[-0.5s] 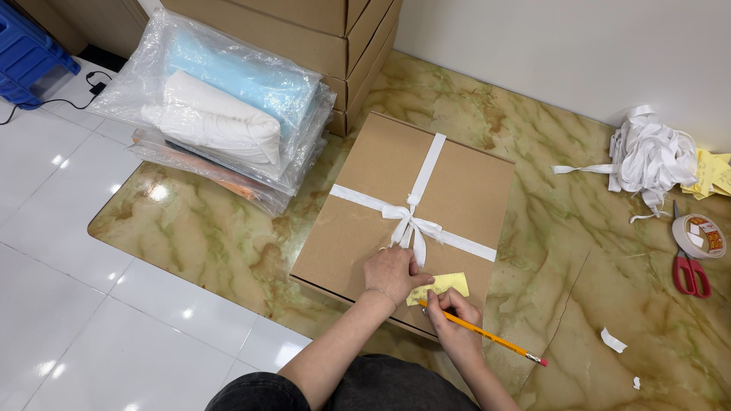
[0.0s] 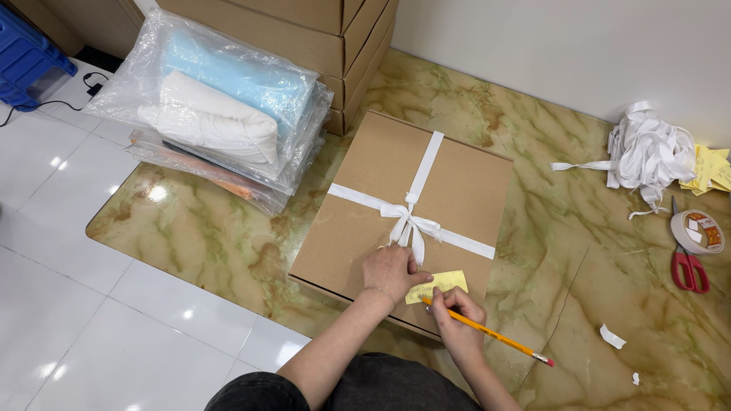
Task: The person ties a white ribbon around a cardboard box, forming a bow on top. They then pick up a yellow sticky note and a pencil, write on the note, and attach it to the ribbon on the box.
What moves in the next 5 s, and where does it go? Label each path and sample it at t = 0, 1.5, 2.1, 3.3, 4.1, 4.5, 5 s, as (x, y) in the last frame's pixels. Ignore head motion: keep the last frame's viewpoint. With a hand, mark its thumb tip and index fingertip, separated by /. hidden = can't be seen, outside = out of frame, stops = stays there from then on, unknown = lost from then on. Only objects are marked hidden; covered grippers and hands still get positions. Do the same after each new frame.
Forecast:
yellow sticky note: (439, 284) (437, 284) (437, 285) (434, 281) (470, 203) (446, 215) (406, 218)
yellow-orange pencil: (488, 331) (489, 331) (493, 329) (537, 288) hidden hidden hidden
left hand: (432, 277)/(412, 274) (432, 277)/(411, 273) (432, 277)/(411, 273) (424, 287)/(413, 274) (409, 257)/(396, 251) (402, 251)/(401, 254) (396, 254)/(397, 251)
right hand: (436, 291)/(446, 317) (439, 290)/(450, 316) (444, 290)/(455, 316) (510, 303)/(519, 306) (492, 200)/(490, 204) (457, 200)/(457, 204) (421, 206)/(423, 208)

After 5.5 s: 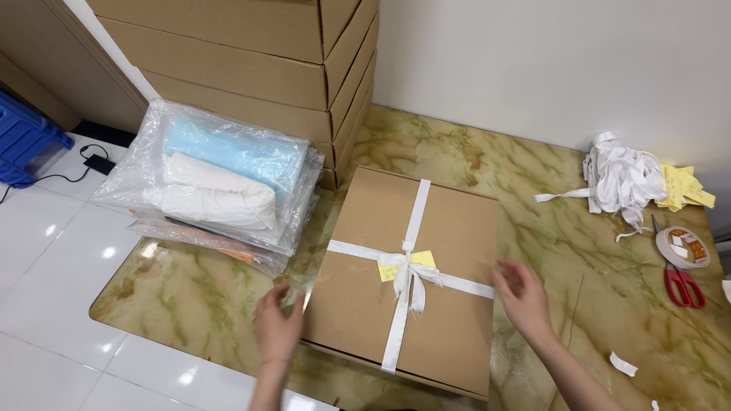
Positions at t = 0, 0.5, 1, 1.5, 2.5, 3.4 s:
cardboard box with white ribbon bow: (404, 274) (412, 276) (452, 247) (466, 233) (434, 157) (446, 145)
yellow sticky note: (407, 265) (407, 265) (449, 240) (469, 224) (441, 149) (453, 134)
yellow-orange pencil: hidden (513, 318) (611, 343) (708, 338) stops
left hand: (304, 294)/(295, 290) (317, 317)/(321, 327) (377, 309)/(388, 317) (487, 332)/(490, 347) (408, 197)/(408, 208) (404, 156)/(392, 147)
right hand: (491, 274)/(493, 266) (503, 321)/(509, 322) (575, 333)/(587, 340) (562, 284)/(550, 281) (499, 196)/(513, 194) (638, 171)/(610, 176)

